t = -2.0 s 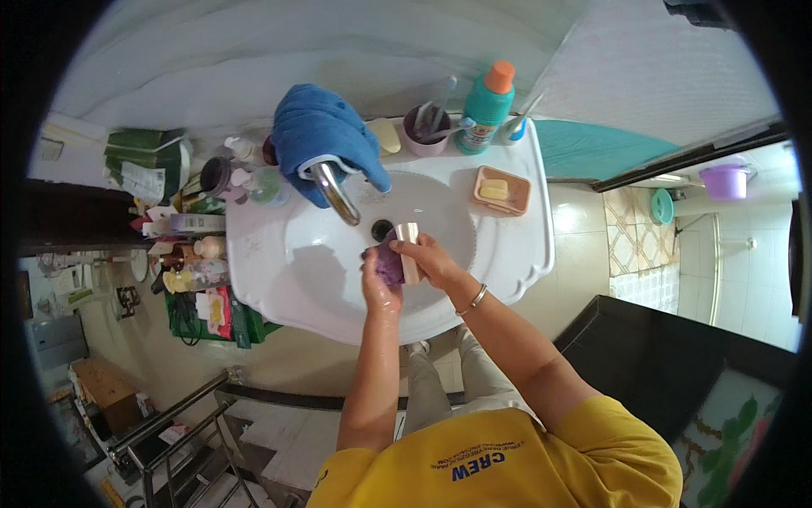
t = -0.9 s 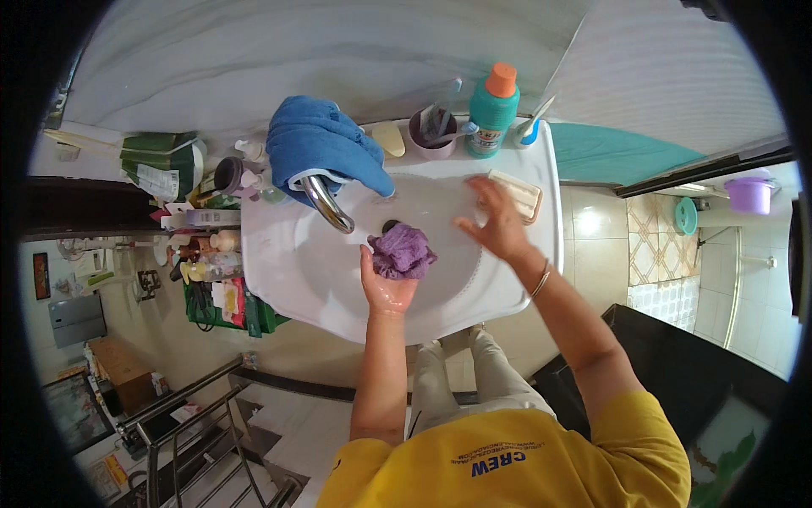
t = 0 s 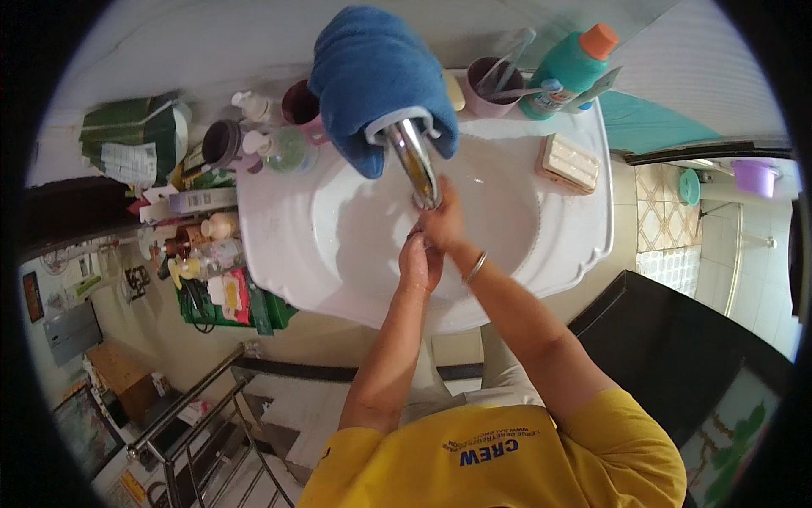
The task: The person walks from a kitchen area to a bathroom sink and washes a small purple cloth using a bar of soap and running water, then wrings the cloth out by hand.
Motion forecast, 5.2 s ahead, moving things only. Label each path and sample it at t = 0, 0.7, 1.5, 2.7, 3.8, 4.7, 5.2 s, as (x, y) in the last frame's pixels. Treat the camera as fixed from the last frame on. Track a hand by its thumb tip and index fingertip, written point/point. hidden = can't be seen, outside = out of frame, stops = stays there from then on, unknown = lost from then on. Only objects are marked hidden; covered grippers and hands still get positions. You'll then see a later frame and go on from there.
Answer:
small purple cloth: (420, 234) (426, 231) (429, 241) (440, 236) (436, 212) (421, 229) (437, 261)
left hand: (419, 228)/(432, 215) (411, 214)/(414, 209) (396, 209)/(433, 204) (434, 215)/(443, 208) (401, 205)/(416, 211) (413, 209)/(428, 214) (435, 224)/(442, 226)
right hand: (422, 209)/(418, 195) (423, 235)/(423, 234) (431, 216)/(441, 208) (433, 203)/(440, 206) (429, 215)/(433, 209) (408, 254)/(412, 247) (428, 229)/(438, 221)

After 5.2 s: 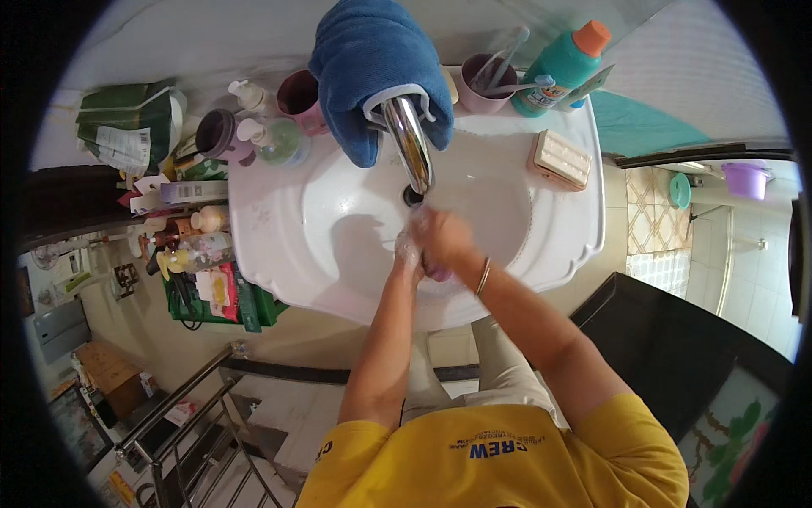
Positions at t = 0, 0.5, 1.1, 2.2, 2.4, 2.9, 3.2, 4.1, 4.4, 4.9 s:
small purple cloth: (431, 258) (419, 202) (414, 219) (423, 230) (420, 219) (417, 206) (402, 221) (415, 225) (424, 227) (395, 241)
left hand: (430, 220)/(437, 223) (377, 204)/(375, 203) (356, 237)/(355, 221) (413, 199)/(425, 201) (394, 209)/(418, 211) (401, 204)/(410, 209) (404, 202)/(420, 197) (397, 204)/(421, 199) (400, 211)/(404, 205) (388, 202)/(409, 204)
right hand: (423, 225)/(434, 218) (473, 198)/(469, 188) (522, 190)/(520, 182) (420, 197)/(425, 200) (407, 238)/(412, 232) (426, 227)/(423, 215) (408, 243)/(408, 228) (410, 216)/(416, 212) (425, 198)/(436, 195) (390, 257)/(394, 245)

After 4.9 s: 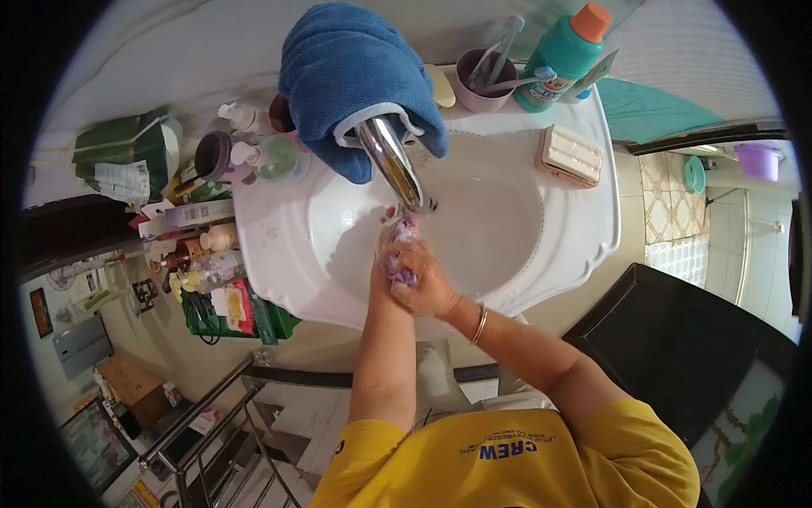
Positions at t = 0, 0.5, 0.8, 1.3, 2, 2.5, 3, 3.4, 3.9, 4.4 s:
small purple cloth: (402, 250) (419, 228) (406, 244) (410, 234) (422, 216) (423, 233) (428, 218) (426, 222) (412, 241) (424, 249)
left hand: (393, 210)/(415, 211) (408, 209)/(426, 208) (403, 217)/(417, 211) (400, 222)/(410, 214) (376, 215)/(383, 206) (407, 223)/(404, 209) (370, 249)/(356, 221) (403, 240)/(380, 213) (402, 215)/(423, 212) (405, 221)/(419, 222)
right hand: (398, 268)/(400, 255) (413, 228)/(420, 224) (402, 238)/(407, 234) (403, 258)/(411, 246) (457, 239)/(458, 221) (436, 217)/(429, 214) (498, 178)/(495, 172) (470, 215)/(460, 181) (403, 271)/(409, 269) (421, 217)/(430, 217)

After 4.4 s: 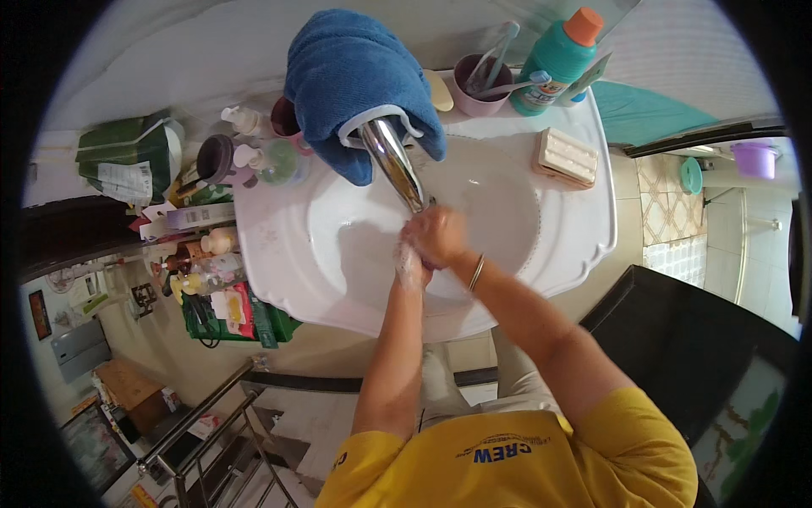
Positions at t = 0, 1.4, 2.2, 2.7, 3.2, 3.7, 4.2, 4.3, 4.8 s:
small purple cloth: (424, 251) (420, 249) (434, 241) (413, 238) (440, 232) (426, 235) (431, 237) (433, 234) (407, 224)
left hand: (405, 224)/(419, 225) (395, 216)/(415, 221) (407, 219)/(422, 212) (406, 214)/(425, 217) (410, 218)/(422, 214) (401, 214)/(426, 211) (413, 213)/(427, 205) (418, 215)/(421, 206) (409, 213)/(425, 209)
right hand: (420, 219)/(429, 220) (415, 249)/(420, 237) (417, 214)/(433, 223) (406, 253)/(420, 253) (445, 212)/(454, 215) (415, 217)/(425, 213) (417, 191)/(418, 198) (418, 208)/(421, 200) (415, 226)/(422, 224)

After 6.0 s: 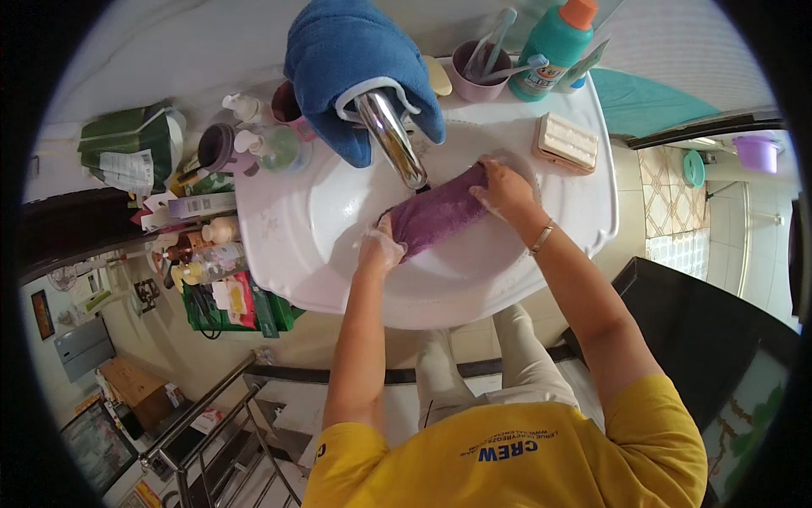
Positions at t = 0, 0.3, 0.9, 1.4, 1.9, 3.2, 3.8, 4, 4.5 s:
small purple cloth: (438, 211) (423, 219) (437, 238) (417, 217) (416, 229) (414, 216) (395, 219) (392, 228) (432, 223)
left hand: (402, 237)/(389, 210) (393, 228)/(390, 223) (409, 204)/(426, 196) (389, 214)/(396, 213) (401, 219)/(414, 204) (398, 222)/(382, 227) (369, 208)/(381, 209) (348, 213)/(366, 208) (404, 196)/(424, 194)
right hand: (475, 188)/(479, 159) (455, 210)/(453, 197) (408, 205)/(415, 205) (439, 199)/(446, 187) (398, 259)/(401, 247) (447, 203)/(447, 193) (416, 228)/(412, 205) (433, 220)/(429, 214) (423, 193)/(424, 200)

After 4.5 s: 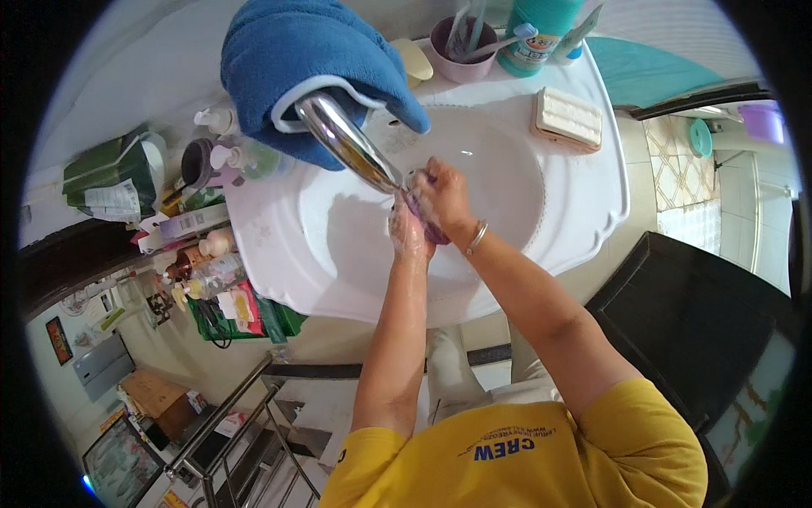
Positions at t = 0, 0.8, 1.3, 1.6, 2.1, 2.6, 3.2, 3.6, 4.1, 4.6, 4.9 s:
small purple cloth: (425, 216) (406, 216) (431, 219) (446, 222) (420, 206) (399, 207) (442, 211) (413, 218) (411, 220) (409, 221) (407, 213)
left hand: (393, 190)/(415, 186) (390, 199)/(412, 188) (393, 198)/(414, 195) (401, 199)/(417, 198) (397, 201)/(402, 193) (387, 193)/(412, 188) (434, 205)/(426, 195) (386, 198)/(402, 193) (401, 204)/(426, 204) (364, 217)/(392, 208) (388, 200)/(407, 195)
right hand: (410, 186)/(413, 194) (407, 193)/(410, 187) (405, 196)/(412, 195) (403, 199)/(412, 199) (425, 207)/(425, 201) (399, 224)/(403, 217) (437, 169)/(429, 184) (425, 233)/(409, 217) (406, 229)/(409, 221) (438, 211)/(427, 193) (393, 219)/(407, 217)

